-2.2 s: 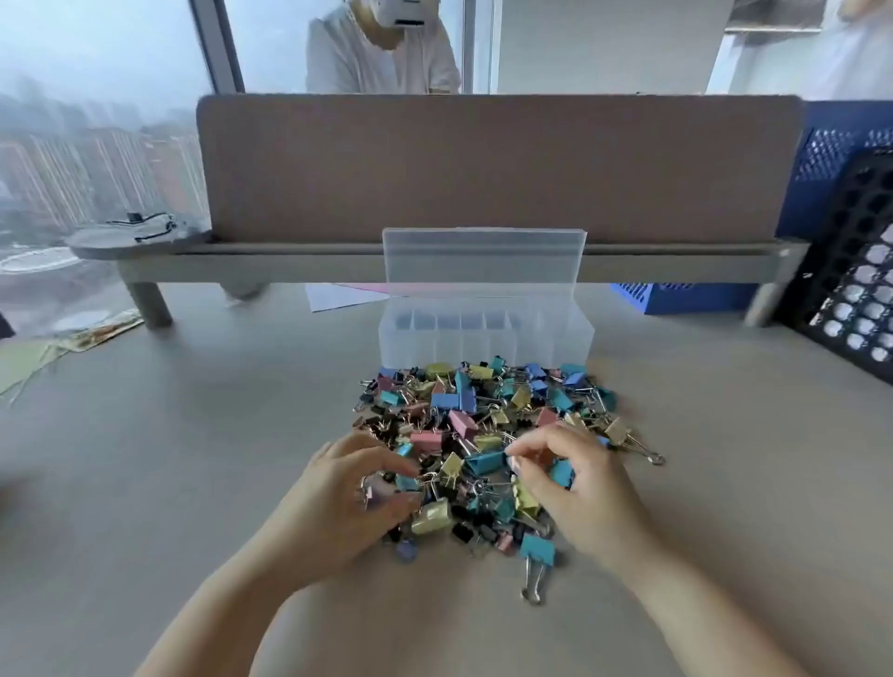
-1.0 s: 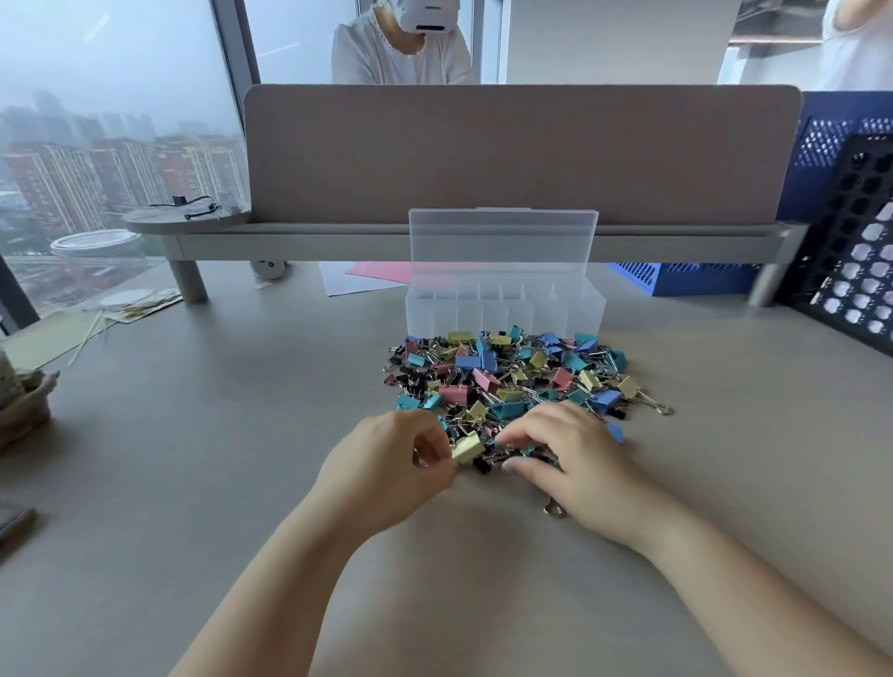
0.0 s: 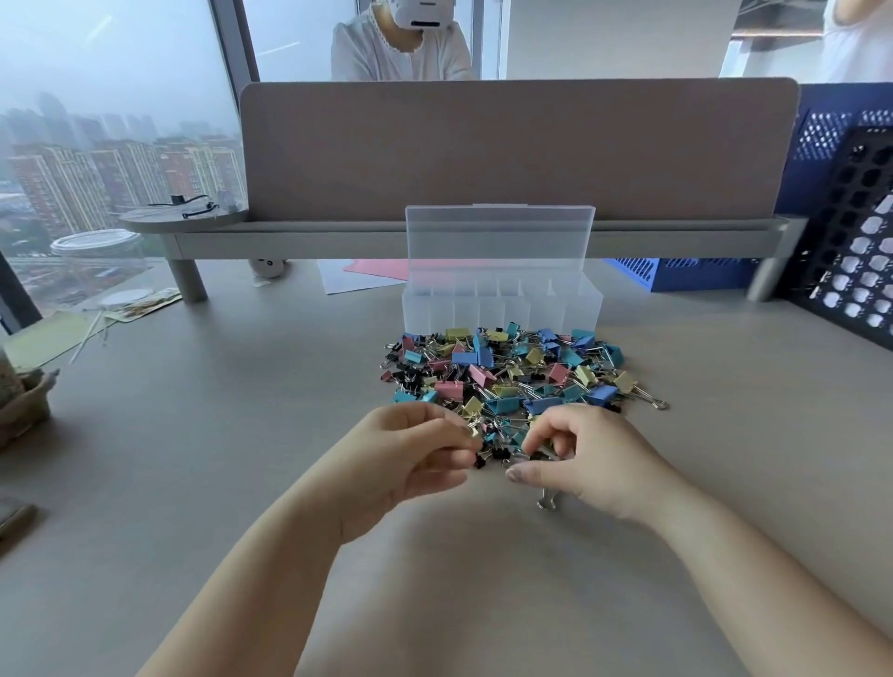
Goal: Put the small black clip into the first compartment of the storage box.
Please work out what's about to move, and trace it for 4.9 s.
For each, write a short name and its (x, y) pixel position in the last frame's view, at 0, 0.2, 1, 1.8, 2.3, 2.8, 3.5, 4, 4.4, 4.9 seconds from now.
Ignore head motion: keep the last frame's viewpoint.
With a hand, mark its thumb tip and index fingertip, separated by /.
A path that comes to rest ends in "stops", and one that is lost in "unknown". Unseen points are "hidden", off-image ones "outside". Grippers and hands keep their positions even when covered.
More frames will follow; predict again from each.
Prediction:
bunch of small binder clips: hidden (475, 424) (465, 439) hidden hidden hidden (415, 444) (421, 441) (418, 441) (400, 441)
bunch of small binder clips: hidden hidden (580, 433) hidden hidden hidden (517, 404) hidden hidden hidden
left hand: (471, 435)/(474, 433) (458, 427)/(478, 415) (467, 428)/(486, 427) (497, 446)/(487, 431) (472, 403)/(467, 422) (454, 403)/(441, 431) (446, 441)/(437, 443) (459, 438)/(435, 426) (450, 431)/(433, 430) (421, 406)/(418, 423)
right hand: (500, 472)/(527, 455) (508, 479)/(529, 460) (558, 397)/(553, 410) (517, 466)/(539, 449) (531, 399)/(545, 421) (490, 454)/(507, 441) (514, 377)/(497, 392) (487, 433)/(485, 421) (486, 423)/(479, 410) (481, 430)/(485, 415)

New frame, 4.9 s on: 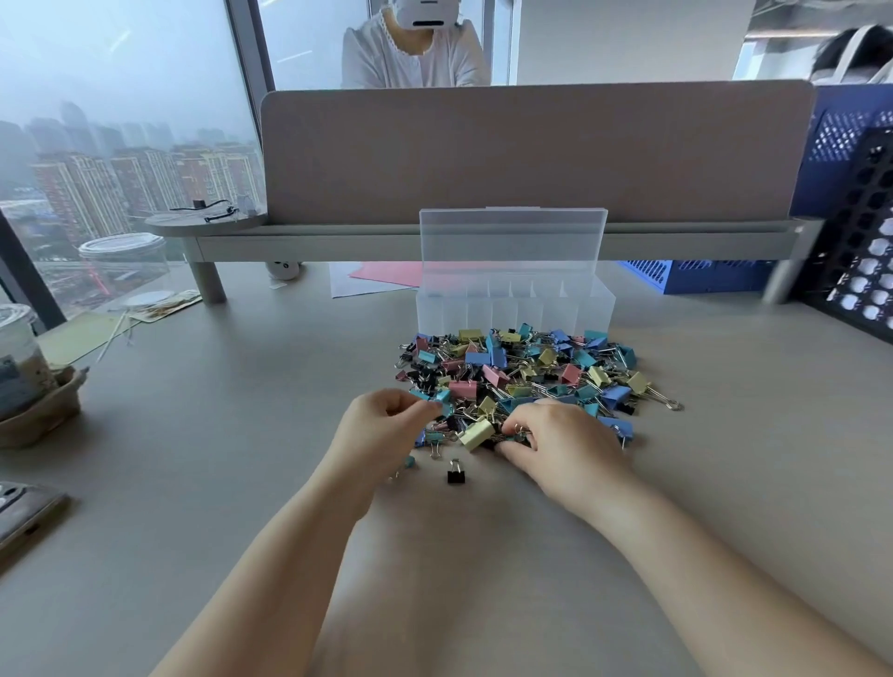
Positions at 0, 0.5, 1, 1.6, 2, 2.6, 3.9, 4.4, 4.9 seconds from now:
bunch of small binder clips: (416, 438) (397, 438) hidden hidden hidden (387, 426) hidden hidden hidden
bunch of small binder clips: hidden (542, 421) hidden hidden hidden (560, 417) hidden hidden hidden
left hand: (436, 403)/(433, 420) (422, 402)/(426, 412) (483, 479)/(458, 452) (474, 461)/(458, 455) (437, 398)/(423, 413) (410, 383)/(402, 401) (432, 429)/(434, 428) (432, 433)/(422, 416) (431, 470)/(418, 435)
right hand: (496, 428)/(499, 414) (534, 401)/(525, 417) (490, 437)/(497, 432) (476, 438)/(497, 419) (493, 439)/(504, 437) (546, 368)/(542, 396) (491, 420)/(488, 394) (487, 423)/(494, 417) (494, 418)/(495, 419)

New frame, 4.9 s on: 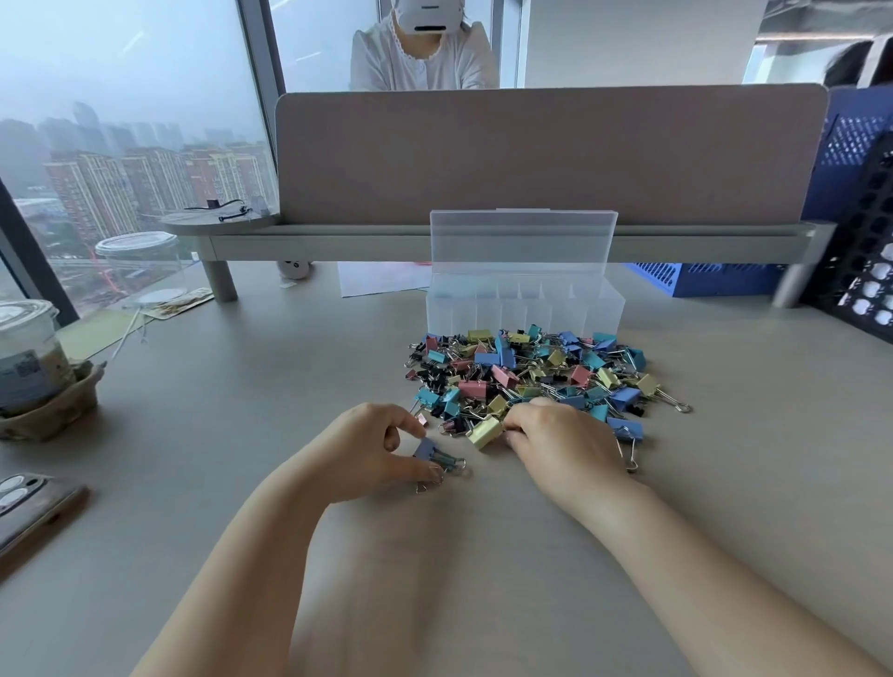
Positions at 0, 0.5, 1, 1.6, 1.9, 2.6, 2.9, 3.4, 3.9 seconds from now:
bunch of small binder clips: hidden hidden hidden (550, 430) hidden hidden hidden (528, 436) hidden
large yellow binder clip: (486, 433) (486, 433) (486, 433) (486, 433) (487, 426) (571, 426) stops
blue binder clip: (426, 449) (445, 439) (445, 439) (445, 439) (445, 439) (437, 438) (448, 445) stops
left hand: (441, 469)/(428, 434) (424, 429)/(418, 434) (409, 464)/(410, 436) (416, 389)/(410, 400) (416, 383)/(413, 401) (437, 437)/(415, 439) (474, 464)/(437, 449) (450, 478)/(425, 449) (441, 459)/(427, 450)
right hand: (504, 418)/(505, 419) (496, 428)/(504, 423) (499, 439)/(499, 418) (535, 392)/(535, 414) (465, 426)/(490, 447) (453, 438)/(465, 443) (467, 428)/(475, 439) (509, 422)/(502, 426) (469, 427)/(465, 409)

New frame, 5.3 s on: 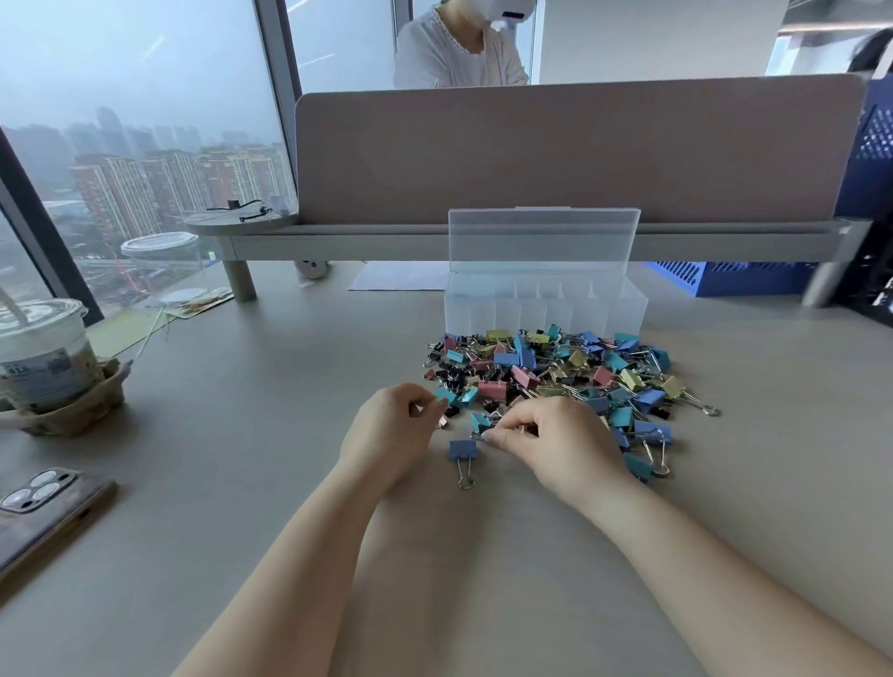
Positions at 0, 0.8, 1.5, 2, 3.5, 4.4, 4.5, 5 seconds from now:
bunch of small binder clips: hidden hidden hidden hidden hidden (560, 414) (565, 414) (592, 414)
large yellow binder clip: (596, 428) (596, 428) (596, 428) (533, 423) (494, 446) stops
left hand: (440, 394)/(440, 406) (455, 387)/(450, 404) (457, 385)/(481, 393) (488, 400)/(467, 402) (453, 399)/(451, 399) (461, 408)/(449, 406) (456, 402)/(450, 402) (471, 396)/(436, 420)
right hand: (484, 425)/(490, 429) (493, 415)/(500, 433) (547, 362)/(568, 399) (510, 427)/(534, 396) (511, 426)/(500, 407) (518, 412)/(522, 417) (530, 389)/(537, 401) (563, 353)/(568, 393)

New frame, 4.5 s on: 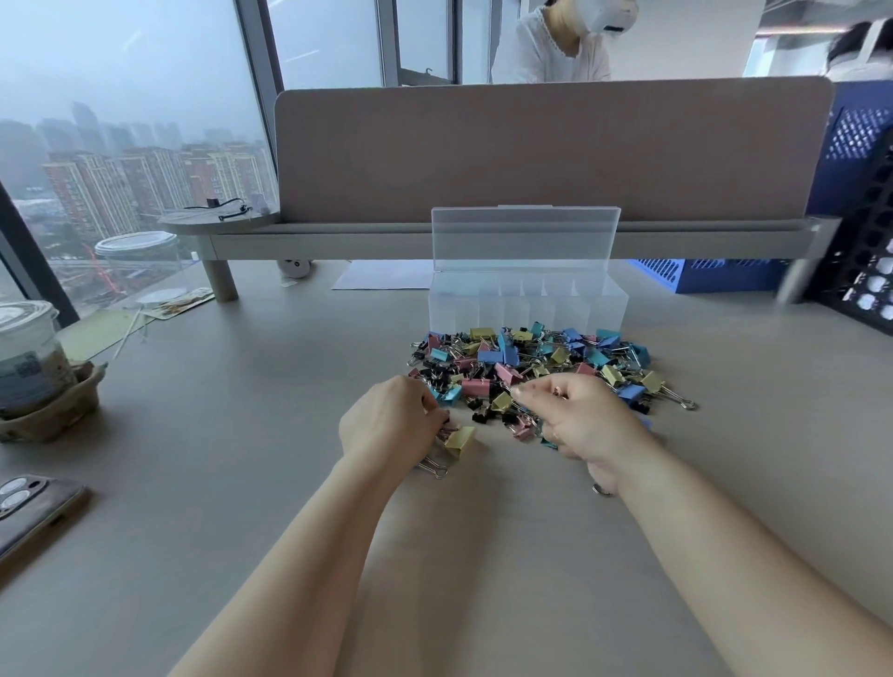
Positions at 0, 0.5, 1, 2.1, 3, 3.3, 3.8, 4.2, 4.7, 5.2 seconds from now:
bunch of small binder clips: hidden hidden hidden (447, 396) hidden hidden hidden hidden (474, 413) (447, 403)
bunch of small binder clips: (547, 410) (573, 410) hidden hidden hidden hidden hidden (573, 414) (544, 425) (562, 413)
left hand: (439, 400)/(433, 401) (455, 394)/(420, 418) (448, 403)/(424, 409) (454, 365)/(474, 368) (466, 405)/(470, 408) (485, 409)/(461, 411) (468, 421)/(461, 420) (500, 385)/(488, 393) (509, 383)/(502, 406) (467, 386)/(473, 392)
right hand: (512, 386)/(519, 398) (543, 350)/(548, 389) (500, 426)/(532, 427) (534, 375)/(534, 404) (533, 417)/(508, 412) (517, 429)/(505, 412) (523, 408)/(525, 419) (550, 373)/(555, 385) (502, 388)/(504, 393) (494, 433)/(498, 433)

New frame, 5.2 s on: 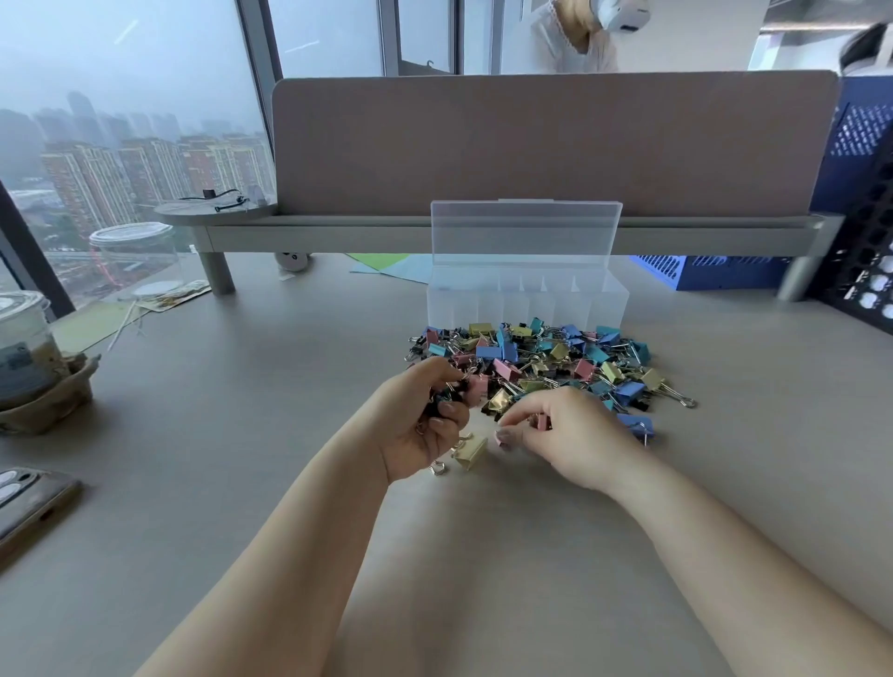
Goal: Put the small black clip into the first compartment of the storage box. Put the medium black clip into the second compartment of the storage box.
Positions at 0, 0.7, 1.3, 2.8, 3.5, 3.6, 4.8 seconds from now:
bunch of small binder clips: (445, 399) hidden hidden (434, 272) (441, 265) (448, 270) (444, 278)
bunch of small binder clips: (562, 410) (586, 394) (590, 399) (507, 279) (472, 273) (469, 276) (452, 279)
small pink binder clip: (501, 438) (577, 366) hidden hidden hidden hidden hidden
left hand: (465, 382)/(471, 388) (517, 400)/(471, 401) (504, 407)/(480, 404) (449, 268)/(461, 266) (436, 228)/(457, 243) (440, 226)/(461, 243) (413, 358)/(417, 354)
right hand: (492, 430)/(496, 430) (571, 349)/(567, 369) (569, 344)/(564, 371) (503, 256)/(493, 263) (485, 236)/(472, 252) (484, 232)/(466, 252) (437, 355)/(431, 353)

